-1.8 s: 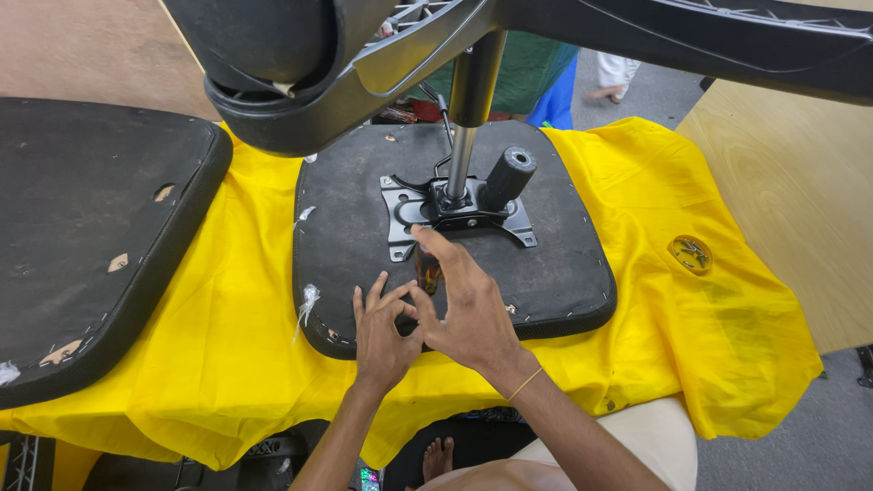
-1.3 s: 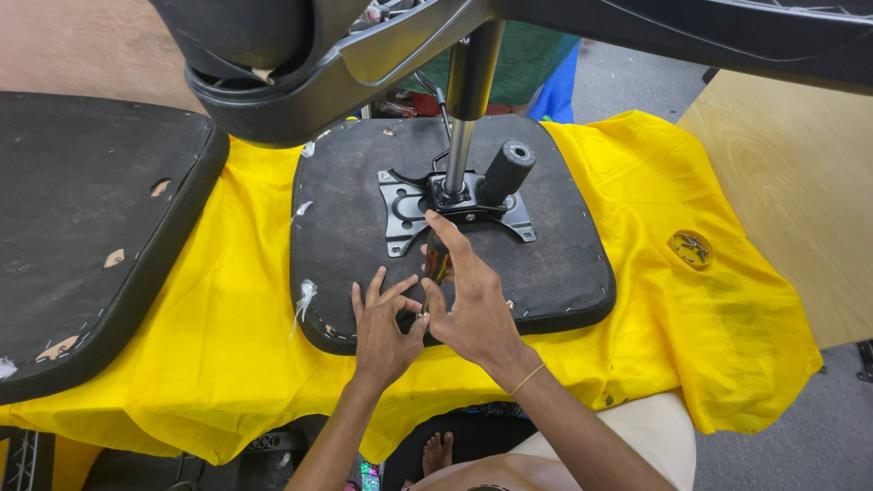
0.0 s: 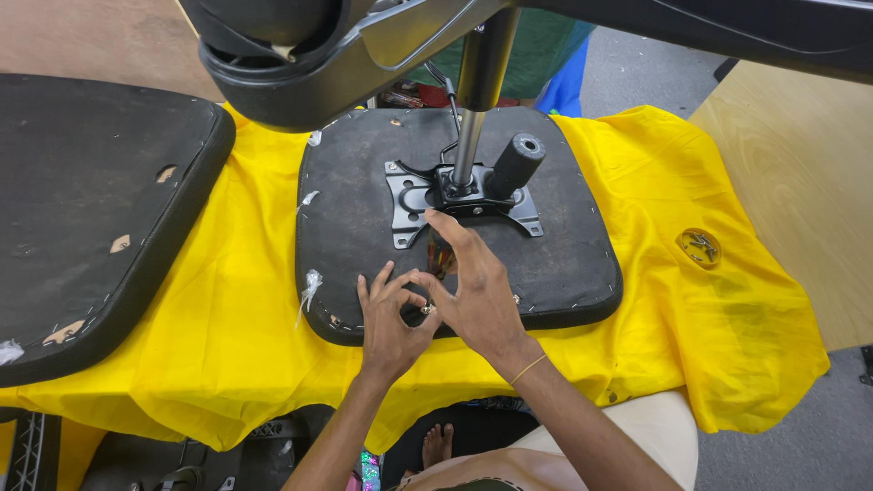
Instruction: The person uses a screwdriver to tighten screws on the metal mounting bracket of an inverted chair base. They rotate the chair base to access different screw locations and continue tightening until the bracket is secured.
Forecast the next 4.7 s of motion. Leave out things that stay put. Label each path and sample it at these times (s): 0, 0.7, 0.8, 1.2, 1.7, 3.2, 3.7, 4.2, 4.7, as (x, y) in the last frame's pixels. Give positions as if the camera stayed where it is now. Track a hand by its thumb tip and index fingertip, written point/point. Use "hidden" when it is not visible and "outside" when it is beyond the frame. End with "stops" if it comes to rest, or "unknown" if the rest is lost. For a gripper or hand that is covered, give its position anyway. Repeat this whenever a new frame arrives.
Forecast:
left hand: (432, 313)/(422, 313) (433, 308)/(428, 306) stops
right hand: (413, 278)/(431, 214) (414, 275)/(430, 212) (416, 268)/(426, 210) (422, 272)/(433, 208) (424, 270)/(425, 202) (424, 256)/(434, 198) (419, 256)/(422, 200) (406, 271)/(411, 208) (409, 268)/(416, 206)

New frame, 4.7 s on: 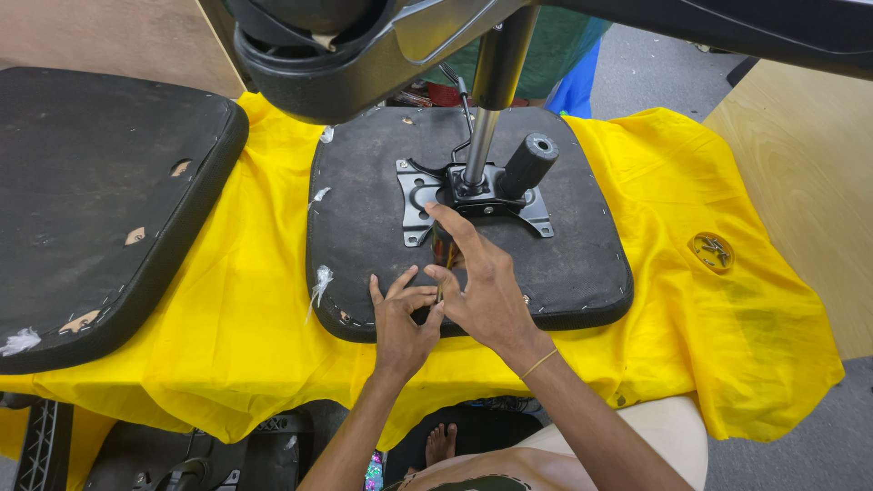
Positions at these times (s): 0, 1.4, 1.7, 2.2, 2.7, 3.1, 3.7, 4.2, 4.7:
right hand: (424, 268)/(434, 207) (427, 269)/(437, 205) (424, 272)/(442, 204) (424, 266)/(444, 210) (432, 261)/(448, 211) (442, 257)/(448, 203) (442, 265)/(442, 206) stops

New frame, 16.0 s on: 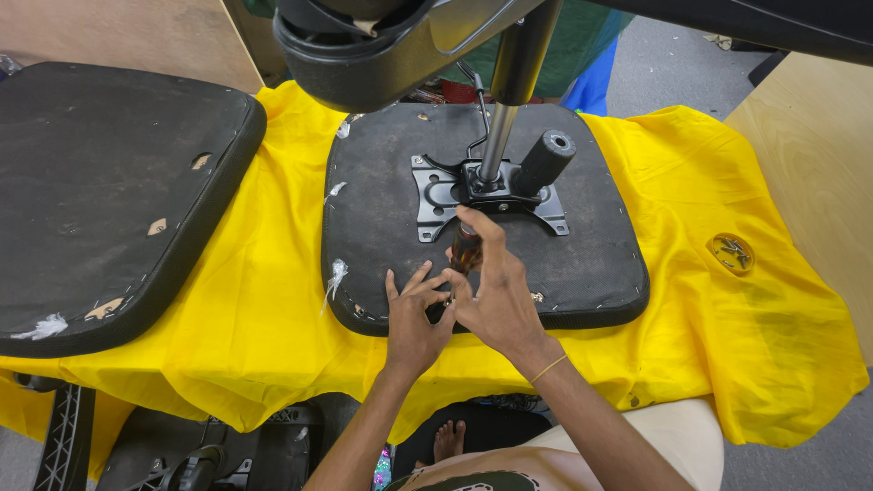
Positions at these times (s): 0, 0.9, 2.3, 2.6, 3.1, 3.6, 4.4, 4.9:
right hand: (445, 271)/(462, 211) (456, 272)/(475, 211) (441, 272)/(475, 207) (447, 272)/(467, 205) (451, 277)/(460, 211) (455, 277)/(468, 207) (445, 272)/(482, 208) (445, 272)/(486, 214)

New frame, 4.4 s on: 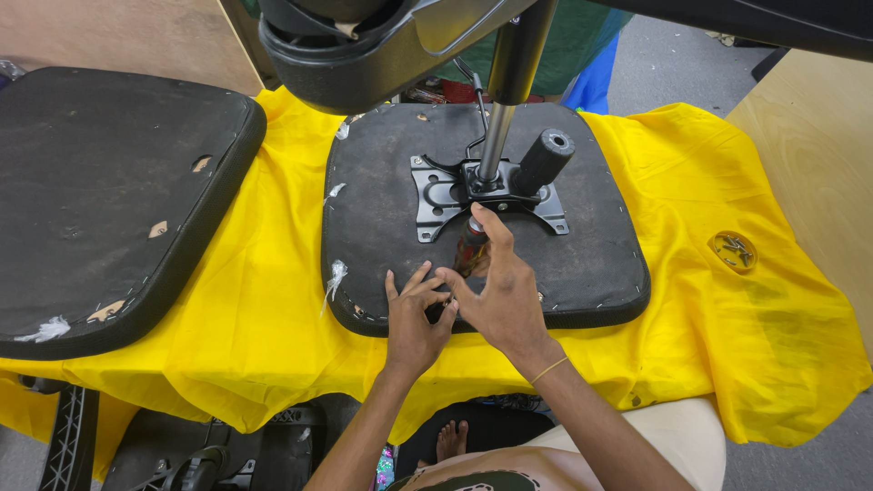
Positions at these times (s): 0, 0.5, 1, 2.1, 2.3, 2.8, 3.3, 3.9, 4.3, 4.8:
screwdriver with amber and black handle: (469, 252) (472, 255) (490, 248) (460, 248) (458, 255) (456, 258) (464, 256) stops
right hand: (444, 273)/(481, 208) (445, 272)/(485, 214) (473, 255)/(506, 206) (442, 264)/(458, 206) (437, 272)/(451, 212) (441, 278)/(453, 217) (450, 279)/(464, 214) (444, 277)/(459, 213) (450, 275)/(475, 211) (450, 276)/(470, 208)

